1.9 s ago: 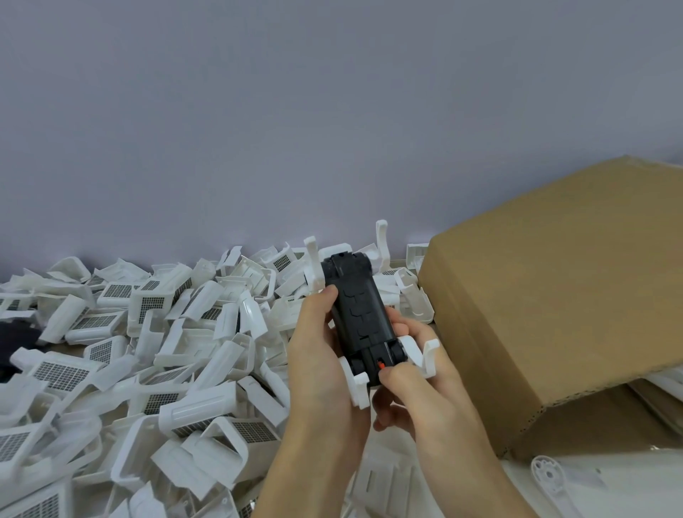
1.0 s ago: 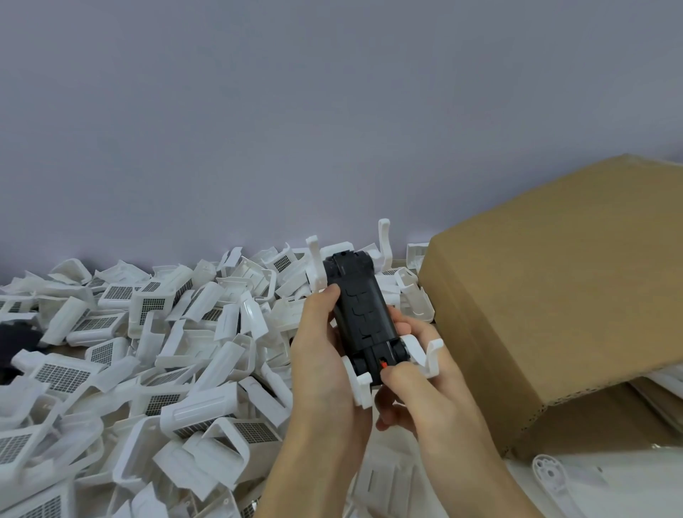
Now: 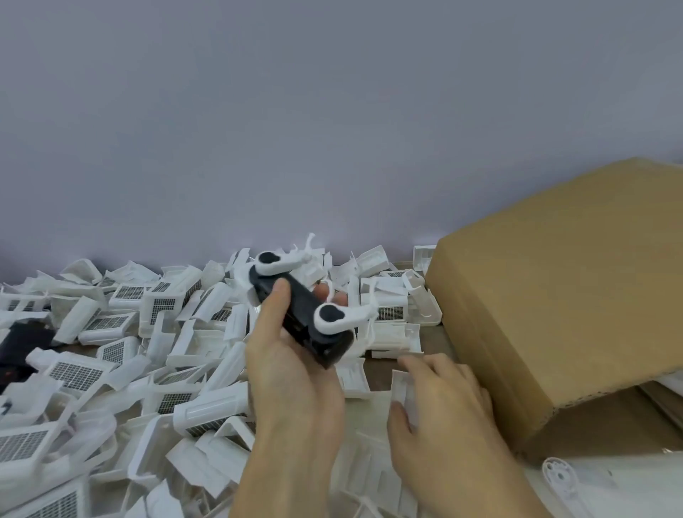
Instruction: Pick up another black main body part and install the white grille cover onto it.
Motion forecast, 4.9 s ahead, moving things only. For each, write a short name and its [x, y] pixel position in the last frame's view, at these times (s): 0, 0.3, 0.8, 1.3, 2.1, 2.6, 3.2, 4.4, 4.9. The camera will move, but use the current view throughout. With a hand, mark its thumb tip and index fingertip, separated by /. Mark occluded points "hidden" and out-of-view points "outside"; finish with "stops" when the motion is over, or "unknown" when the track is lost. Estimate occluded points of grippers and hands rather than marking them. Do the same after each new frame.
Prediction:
black robot dog body with white legs: [302, 313] [327, 309] [330, 312] [395, 321] [403, 321] [430, 346] [430, 342] [426, 325] [391, 306]
white grille cover: [403, 395] [393, 408] [446, 359] [450, 335] [411, 327] [428, 348] [430, 341] [426, 317] [395, 303]
left hand: [287, 279]/[308, 278] [344, 270]/[343, 296] [340, 279]/[330, 288] [384, 306]/[409, 288] [413, 298]/[428, 309] [427, 297]/[449, 335] [422, 286]/[450, 336] [415, 315]/[439, 305] [404, 305]/[387, 289]
right hand: [381, 381]/[386, 335] [345, 411]/[377, 356] [430, 342]/[442, 331] [428, 321]/[452, 284] [412, 336]/[405, 285] [452, 310]/[399, 303] [450, 308]/[401, 314] [440, 316]/[408, 305] [409, 328]/[417, 287]

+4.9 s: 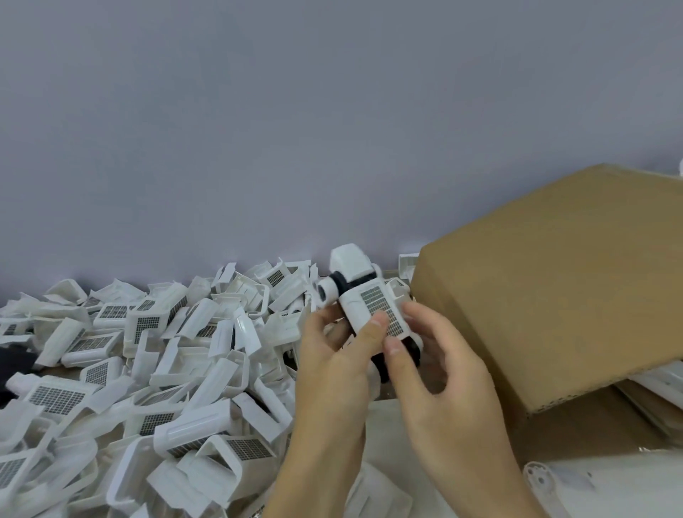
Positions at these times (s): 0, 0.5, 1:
black robot dog body with white legs: [370, 317] [394, 324] [387, 329]
white grille cover: [375, 314] [392, 312] [394, 312]
left hand: [383, 315]/[367, 300] [290, 290]/[308, 310] [309, 293]/[334, 275]
right hand: [387, 338]/[395, 298] [412, 318]/[409, 309] [432, 334]/[403, 323]

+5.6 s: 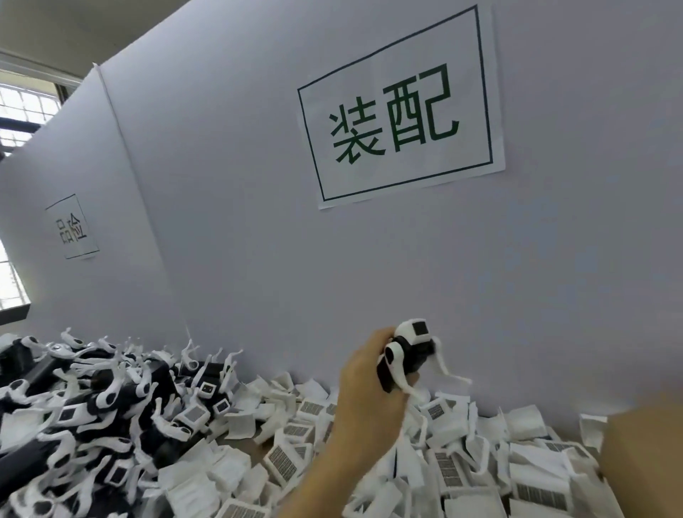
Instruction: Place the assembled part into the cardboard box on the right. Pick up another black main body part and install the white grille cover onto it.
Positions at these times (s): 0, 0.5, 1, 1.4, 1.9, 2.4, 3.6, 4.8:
black robot dog body with white legs: hidden hidden [571, 498] [541, 493] [541, 486] outside [450, 461] [499, 463]

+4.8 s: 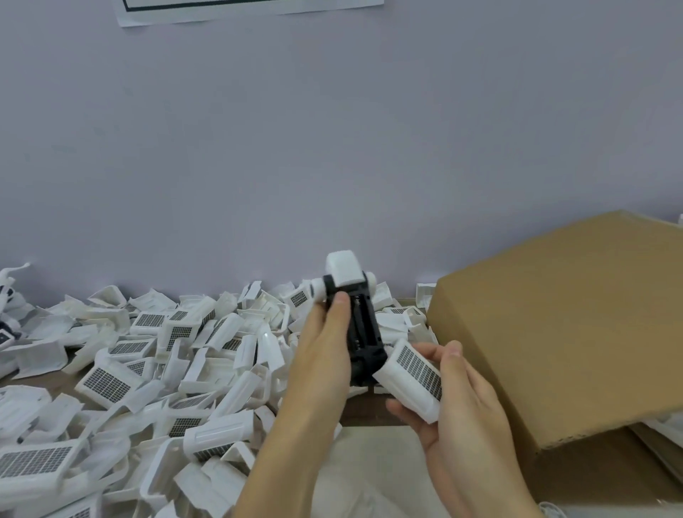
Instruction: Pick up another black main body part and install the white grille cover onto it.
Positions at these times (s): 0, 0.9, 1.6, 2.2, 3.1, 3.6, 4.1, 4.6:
black robot dog body with white legs: [355, 326] [405, 352] [411, 358] [400, 350] [424, 371] [428, 363] [415, 347] [418, 343]
white grille cover: [412, 379] [424, 359] [426, 361] [409, 347] [423, 369] [428, 359] [414, 342] [418, 338]
left hand: [338, 288]/[358, 284] [395, 332]/[427, 320] [418, 330]/[456, 324] [413, 322]/[431, 327] [427, 314]/[429, 374] [444, 323]/[449, 347] [419, 309]/[437, 319] [414, 343]/[433, 328]
right hand: [441, 337]/[403, 354] [430, 342]/[419, 335] [421, 341]/[418, 349] [407, 352]/[406, 318] [452, 334]/[398, 343] [443, 336]/[403, 333] [424, 344]/[405, 331] [436, 340]/[404, 334]

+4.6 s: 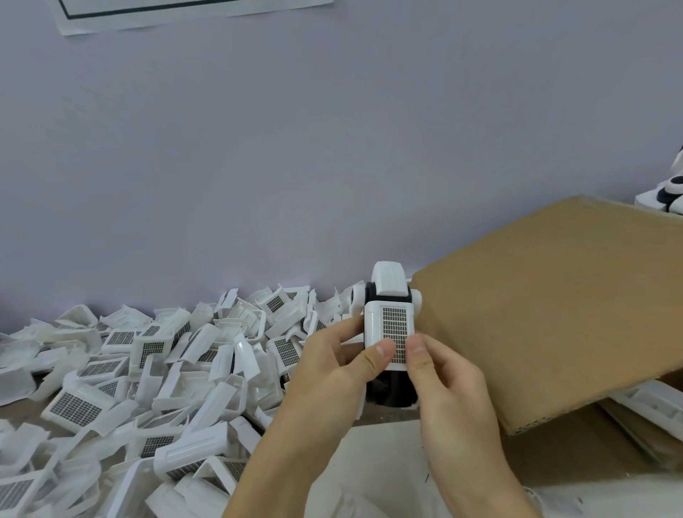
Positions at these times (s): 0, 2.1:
black robot dog body with white legs: [390, 340] [315, 318]
white grille cover: [390, 334] [289, 317]
left hand: [386, 340]/[403, 324] [308, 312]/[334, 300]
right hand: [406, 336]/[374, 332] [371, 353]/[363, 328]

